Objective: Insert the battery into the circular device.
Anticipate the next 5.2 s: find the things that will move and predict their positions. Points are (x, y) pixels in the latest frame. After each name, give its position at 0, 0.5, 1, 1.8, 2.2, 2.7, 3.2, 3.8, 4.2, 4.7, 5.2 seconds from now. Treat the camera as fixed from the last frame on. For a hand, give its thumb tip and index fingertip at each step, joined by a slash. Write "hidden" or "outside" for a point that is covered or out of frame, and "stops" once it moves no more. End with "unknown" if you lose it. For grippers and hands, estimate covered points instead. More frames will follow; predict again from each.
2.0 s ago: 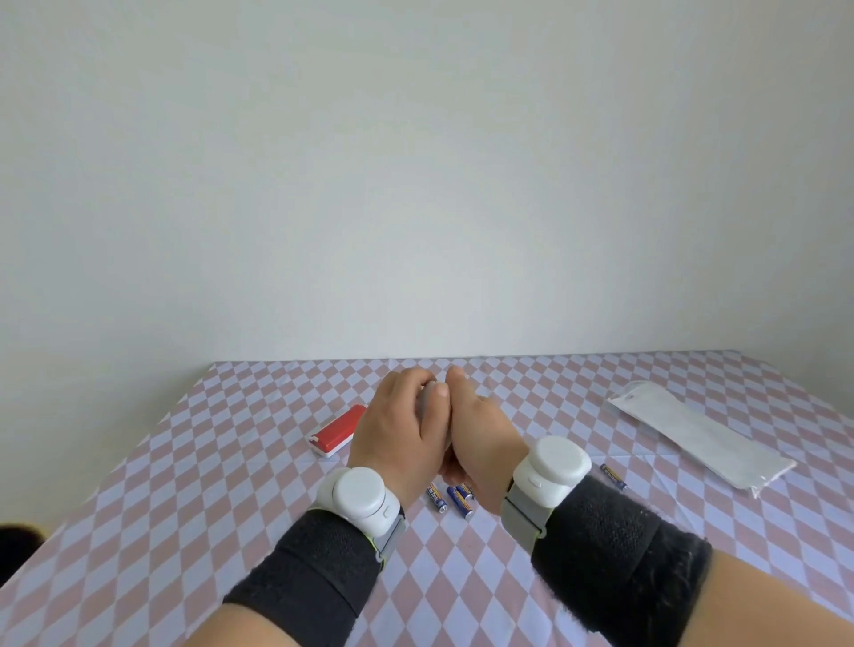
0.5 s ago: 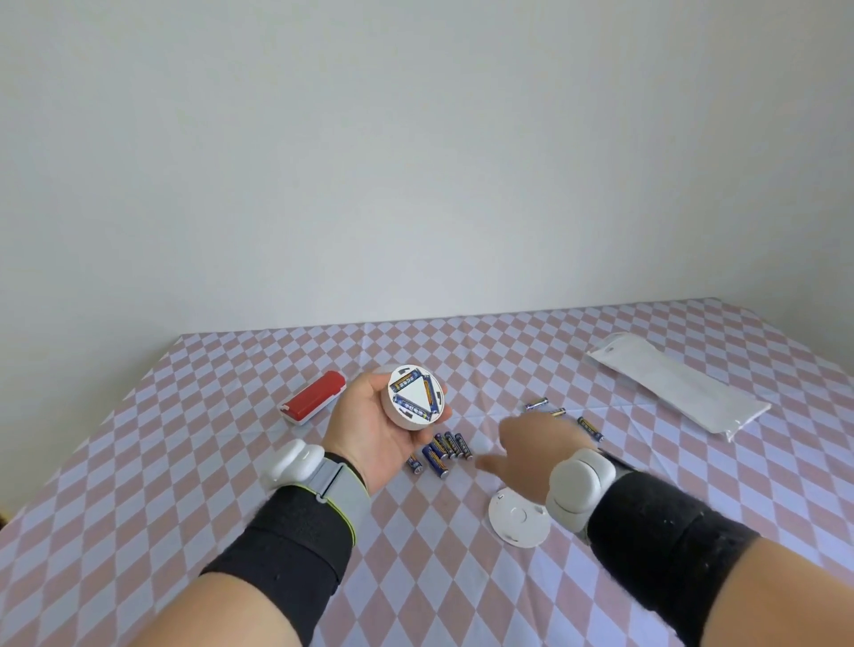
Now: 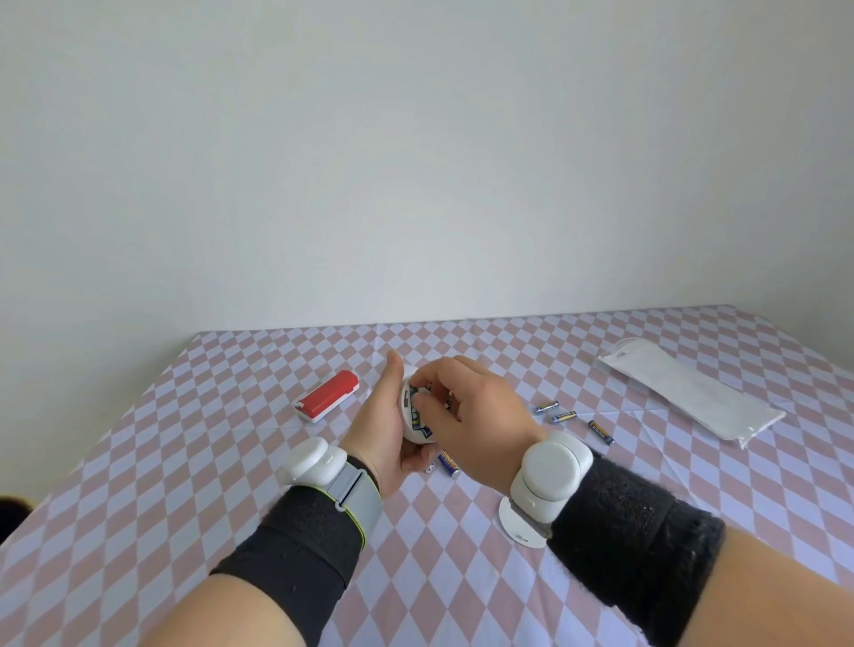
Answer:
round white puck light: (418, 407) (413, 419) (398, 402) (398, 410) (409, 410) (420, 411) (423, 404) (419, 398) (419, 407) (424, 412) (414, 404)
blue AAA battery: (414, 411) (409, 422) (446, 389) (470, 447) stops
blue AAA battery: (429, 390) (415, 386) (401, 383) (397, 393) (414, 390) (418, 387) (424, 384) (421, 381) (415, 394) (422, 399) (490, 436)
blue AAA battery: (423, 431) (417, 443) (408, 411) (406, 415) (419, 424) (430, 431) (432, 425) (438, 415) (434, 412) (431, 410) (427, 408)
left hand: (395, 350)/(448, 397) (397, 361)/(442, 408) (368, 355)/(412, 387) (361, 366)/(400, 387) (382, 364)/(427, 387) (402, 364)/(444, 385) (400, 357)/(445, 379) (410, 377)/(429, 364) (409, 381)/(436, 370) (413, 386)/(435, 377) (404, 380)/(420, 375)
right hand: (424, 395)/(411, 386) (415, 406)/(410, 399) (447, 374)/(450, 369) (473, 422)/(465, 419) (433, 395)/(425, 386) (429, 380)/(436, 386) (438, 378)/(440, 385) (441, 384)/(424, 377) (436, 388)/(429, 393) (440, 391)/(440, 396) (493, 417)/(484, 421)

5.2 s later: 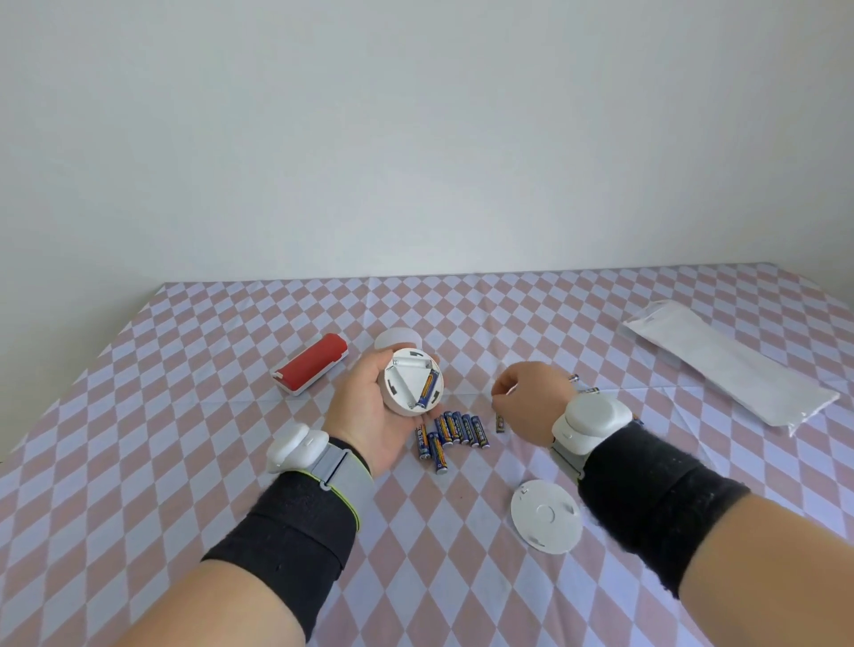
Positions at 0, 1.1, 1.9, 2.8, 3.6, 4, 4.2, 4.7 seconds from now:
round white puck light: (412, 382) (413, 404) (408, 398) (433, 385) (458, 374) (449, 377) (446, 379) (443, 392)
blue AAA battery: (428, 388) (433, 414) (423, 433) (496, 424) stops
blue AAA battery: (585, 395) (585, 395) (585, 395) (585, 395) (545, 374) (466, 360) (447, 375) (436, 395)
left hand: (400, 353)/(420, 347) (417, 367)/(432, 364) (397, 367)/(425, 370) (424, 357)/(444, 360) (448, 348)/(470, 351) (435, 338)/(464, 356) (432, 339)/(470, 356) (438, 355)/(461, 382)
right hand: (504, 395)/(493, 398) (421, 427)/(429, 371) (427, 436)/(417, 421) (490, 393)/(492, 404) (557, 378)/(534, 360) (466, 343)/(473, 336) (454, 351)/(459, 347) (449, 400)/(433, 396)

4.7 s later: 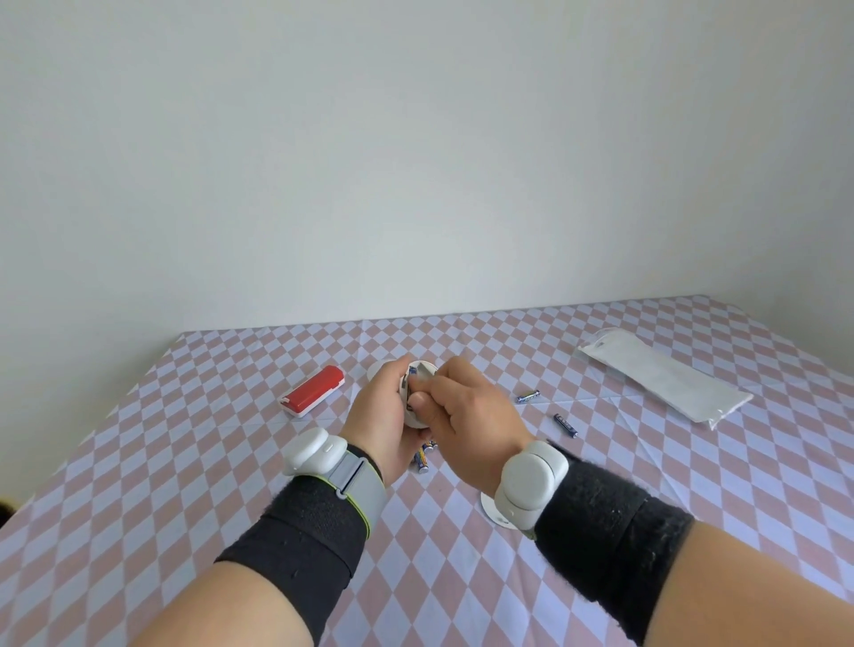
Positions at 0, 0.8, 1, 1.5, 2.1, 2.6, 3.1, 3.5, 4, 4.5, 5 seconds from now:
round white puck light: (418, 394) (436, 398) (431, 397) (415, 401) (418, 402) (411, 397) (417, 396) (412, 394) (397, 393) (403, 397) (404, 393)
blue AAA battery: (408, 387) (425, 391) (419, 391) (401, 394) (403, 394) (399, 390) (405, 390) (406, 389) (401, 390) stops
blue AAA battery: (564, 426) (553, 416) (515, 395) (429, 387) (425, 384) (421, 381) (426, 381) (417, 377) (400, 380) (410, 383) (409, 380)
blue AAA battery: (527, 396) (527, 396) (527, 396) (527, 396) (527, 396) (527, 396) (515, 402) (456, 379) (410, 405) stops
left hand: (414, 366)/(430, 384) (416, 365)/(448, 382) (411, 364)/(442, 381) (396, 367)/(429, 383) (403, 368)/(433, 385) (393, 367)/(423, 377) (398, 366)/(428, 378) (397, 365)/(421, 371) (379, 357)/(403, 373) (385, 362)/(414, 375) (383, 358)/(406, 369)
right hand: (418, 390)/(409, 394) (563, 431)/(562, 421) (527, 408)/(521, 395) (448, 394)/(433, 386) (437, 382)/(444, 380) (521, 398)/(511, 368) (531, 404)/(525, 399) (455, 386)/(447, 369) (421, 408)/(405, 400) (400, 407)/(423, 387) (480, 462)/(487, 429)

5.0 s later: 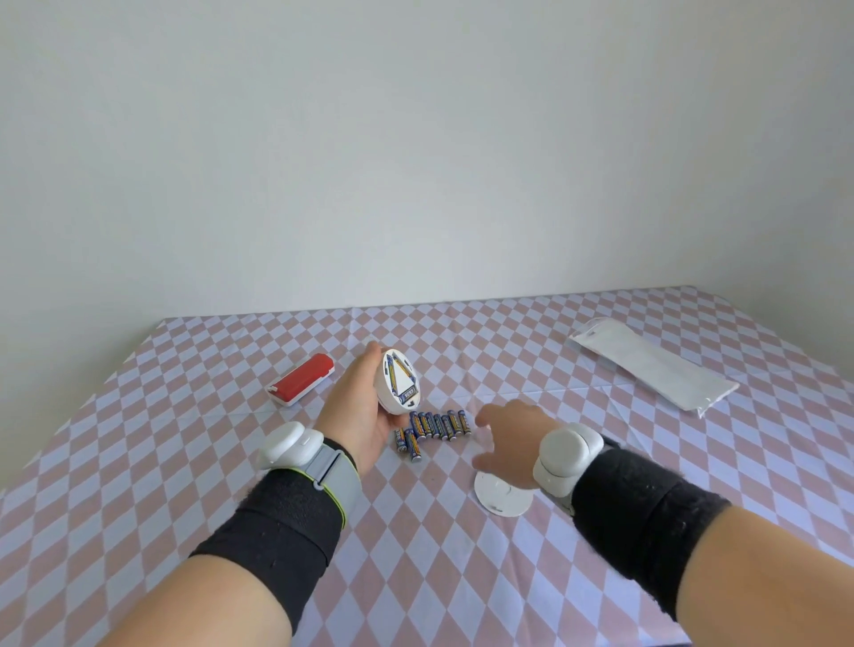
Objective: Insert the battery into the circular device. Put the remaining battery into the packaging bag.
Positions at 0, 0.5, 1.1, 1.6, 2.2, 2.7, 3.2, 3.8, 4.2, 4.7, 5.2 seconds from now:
round white puck light: (398, 382) (405, 393) (402, 387) (403, 395) (410, 388) (413, 339) (407, 343) (422, 315) (431, 295) (422, 328) (402, 333)
round white battery cover: (503, 490) (488, 469) (415, 385) (417, 393) (419, 387) hidden hidden hidden hidden hidden hidden
left hand: (377, 345)/(400, 357) (383, 357)/(409, 370) (391, 350)/(428, 372) (384, 338)/(437, 372) (409, 335)/(419, 352) (396, 324)/(410, 333) (396, 323)/(410, 333) (392, 308)/(414, 319) (397, 328)/(385, 317) (389, 364)/(381, 339) (459, 333)/(452, 311)
right hand: (474, 452)/(481, 418) (484, 438)/(487, 440) (402, 396)/(410, 379) (400, 402)/(408, 354) (414, 373)/(419, 344) (434, 332)/(431, 337) (434, 329)/(427, 340) (410, 329)/(441, 300) (427, 326)/(452, 302) (419, 362)/(438, 337) (546, 347)/(549, 316)

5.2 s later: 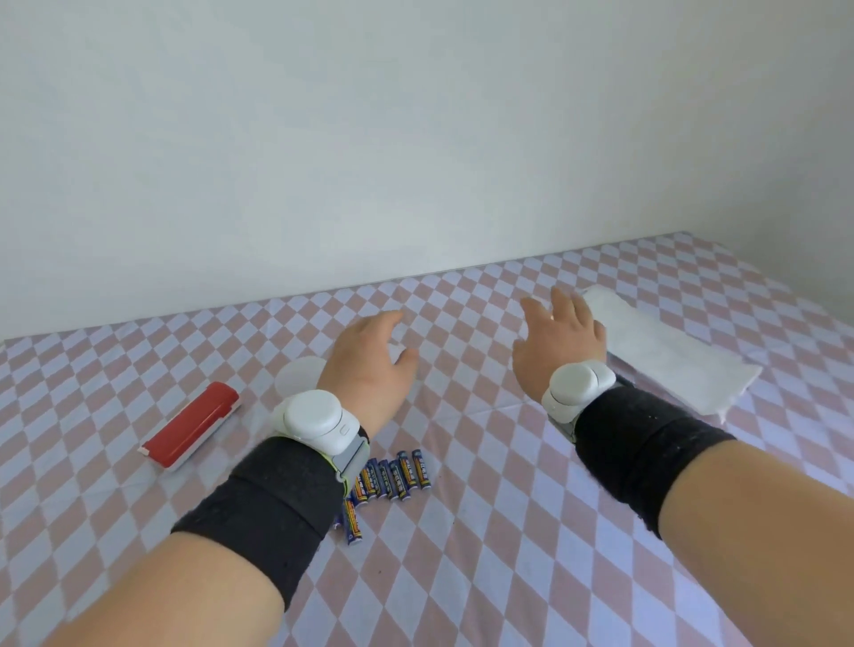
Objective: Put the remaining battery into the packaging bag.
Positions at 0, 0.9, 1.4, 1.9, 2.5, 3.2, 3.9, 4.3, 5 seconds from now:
white packaging bag: (667, 352) (522, 317) (302, 365) (143, 374) (131, 447) (146, 447) (155, 446) (145, 447) (155, 441)
bunch of blue batteries: (371, 488) (371, 488) (371, 488) (371, 488) (360, 475) (356, 462) (355, 466) (357, 479) (397, 441)
blue AAA battery: hidden hidden hidden hidden hidden hidden (313, 495) (344, 503) (344, 503)
left hand: (409, 341)/(398, 307) (398, 325)/(397, 275) (231, 408)/(232, 410) outside (60, 474)/(42, 514) (72, 477)/(66, 506) (82, 472)/(73, 502) (64, 476)/(63, 500) (78, 469)/(70, 501)
right hand: (527, 341)/(528, 297) (544, 323)/(523, 326) (374, 346)/(312, 306) (220, 388)/(267, 334) (302, 496)/(395, 444) (337, 475)/(367, 455) (350, 481)/(358, 465) (329, 491)/(361, 472) (406, 457)/(400, 447)

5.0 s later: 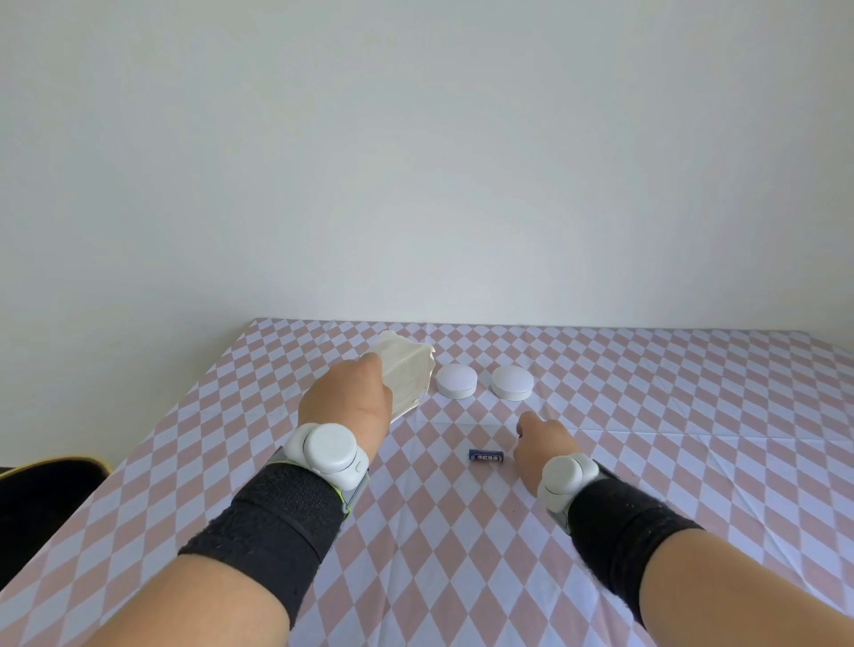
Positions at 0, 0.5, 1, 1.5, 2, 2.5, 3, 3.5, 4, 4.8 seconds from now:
white packaging bag: (402, 372) (414, 336) (475, 413) (489, 450) (490, 444) (488, 445) (480, 424) (505, 444) (480, 425) (476, 422)
bunch of blue batteries: (522, 432) (470, 318) (521, 331) (476, 502) (464, 505) (465, 500) (462, 489) (483, 514) (473, 493) (466, 484)
blue AAA battery: (486, 456) (486, 456) (486, 456) (486, 456) (486, 456) (486, 456) (486, 456) (486, 456) (486, 456) (519, 349)
blue AAA battery: hidden hidden hidden hidden hidden (568, 425) (664, 594) (680, 615) (539, 443) (525, 358)
left hand: (362, 376)/(362, 390) (370, 350)/(373, 357) (484, 369)/(477, 398) (496, 390)/(498, 405) (495, 384)/(500, 397) (491, 377)/(495, 390) (462, 364)/(471, 379) (500, 383)/(502, 398) (460, 360)/(463, 379) (455, 365)/(465, 384)
right hand: (532, 441)/(526, 435) (452, 327)/(437, 323) (517, 352)/(534, 354) (528, 362)/(551, 365) (502, 319)/(514, 328) (507, 319)/(502, 326) (546, 298)/(535, 305) (637, 582)/(644, 559) (538, 444)/(526, 435) (522, 341)/(515, 330)

